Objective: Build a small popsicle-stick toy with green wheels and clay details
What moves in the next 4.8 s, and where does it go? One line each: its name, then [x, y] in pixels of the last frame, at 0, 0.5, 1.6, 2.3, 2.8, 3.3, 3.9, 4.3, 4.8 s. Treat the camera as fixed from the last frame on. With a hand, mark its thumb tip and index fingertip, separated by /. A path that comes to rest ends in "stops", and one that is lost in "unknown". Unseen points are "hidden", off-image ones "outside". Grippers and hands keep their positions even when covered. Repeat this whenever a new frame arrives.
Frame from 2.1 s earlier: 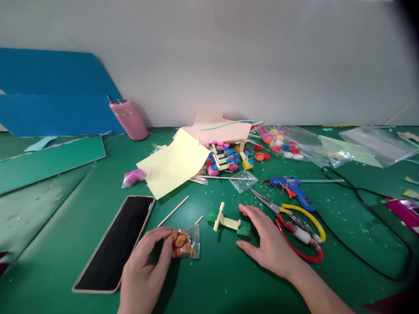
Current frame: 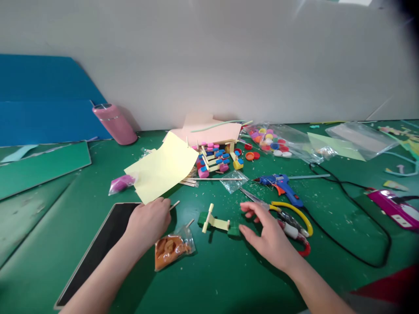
popsicle-stick toy with green wheels: [219, 225] [214, 232] [216, 223] [217, 223] [218, 222] stops
thin wooden stick: [170, 208] [173, 211] [170, 216] [267, 236] [244, 220] [255, 218] [242, 224] stops
left hand: [168, 210]/[168, 219] [175, 213]/[172, 217] [169, 225]/[168, 225] [255, 259]/[256, 262] [216, 271]/[218, 256] [234, 249]/[228, 224] [231, 241]/[230, 222] stops
right hand: [244, 226]/[241, 207] [234, 237]/[229, 222] [235, 230]/[226, 211] [272, 227]/[263, 231] [233, 232]/[229, 218] [256, 219]/[246, 213] [246, 225]/[238, 225] stops

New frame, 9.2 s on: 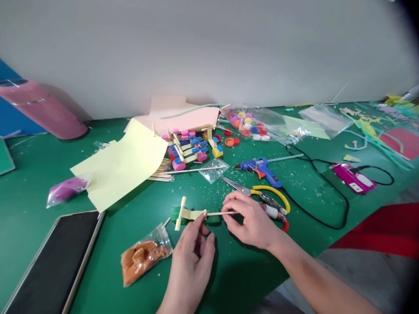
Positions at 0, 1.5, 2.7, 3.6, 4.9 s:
thin wooden stick: [225, 214] [246, 241] hidden [229, 228] hidden
scissors with red and yellow handles: [261, 199] [261, 199] [258, 203] [257, 246] hidden
left hand: [210, 234]/[208, 216] [230, 252]/[238, 232] unknown
right hand: [228, 217]/[223, 218] [246, 246]/[239, 247] [277, 215]/[267, 200] [267, 277]/[254, 228] unknown

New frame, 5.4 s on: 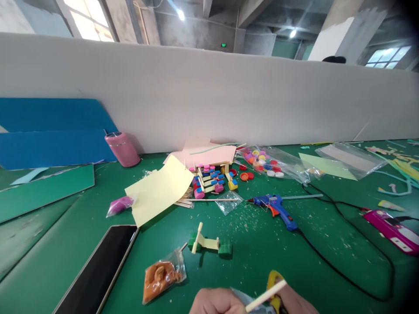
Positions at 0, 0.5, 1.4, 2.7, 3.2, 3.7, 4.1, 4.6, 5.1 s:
thin wooden stick: hidden hidden [244, 269] [246, 278] [248, 279] [244, 274] stops
scissors with red and yellow handles: hidden [275, 309] [273, 312] outside outside outside [274, 312] stops

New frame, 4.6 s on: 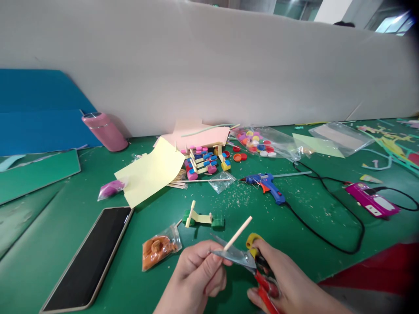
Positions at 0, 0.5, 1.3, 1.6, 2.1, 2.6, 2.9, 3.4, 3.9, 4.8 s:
thin wooden stick: [233, 240] [231, 239] [230, 236] [229, 236] [229, 235] [228, 234] [207, 221] [224, 229] [232, 221] [227, 257]
scissors with red and yellow handles: [257, 268] [256, 267] [254, 265] [256, 267] [256, 267] [255, 267] [257, 260] [264, 224] stops
left hand: [221, 249]/[230, 265] [220, 251]/[230, 268] [224, 251]/[224, 267] [221, 248]/[227, 262] [220, 247]/[225, 262] [219, 247]/[225, 263] [200, 236]/[210, 255] [224, 242]/[230, 250] [240, 282]/[243, 297] [218, 263]/[223, 274]
right hand: [254, 294]/[251, 266] [253, 293]/[253, 269] [252, 289]/[253, 266] [252, 289]/[254, 271] [253, 290]/[253, 271] [250, 289]/[253, 271] [255, 281]/[255, 254] [267, 231]/[265, 214] [234, 237]/[229, 248] [231, 259]/[233, 267]

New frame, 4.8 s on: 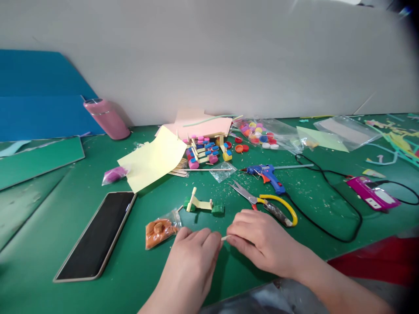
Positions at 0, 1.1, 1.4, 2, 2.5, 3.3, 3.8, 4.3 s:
thin wooden stick: [225, 238] [207, 240] [211, 234] [215, 218] [225, 225] [208, 228] [202, 220] [201, 227]
short wooden stick piece: hidden [250, 210] [230, 219] [223, 228] [234, 229] [219, 228] [215, 219] [216, 223]
scissors with red and yellow handles: [266, 208] [266, 208] [266, 208] [266, 208] [266, 208] [264, 211] [262, 237] [257, 252]
left hand: [217, 243]/[221, 254] [206, 238]/[208, 266] [210, 231]/[218, 249] [222, 223]/[226, 236] [231, 226]/[233, 242] [218, 224]/[222, 238] [213, 217]/[219, 225] [212, 226]/[218, 225]
right hand: [228, 240]/[231, 248] [247, 206]/[254, 226] [232, 217]/[225, 228] [224, 226]/[222, 230] [232, 230]/[234, 231] [272, 223]/[268, 200] [268, 269]/[258, 224] [271, 282]/[254, 232]

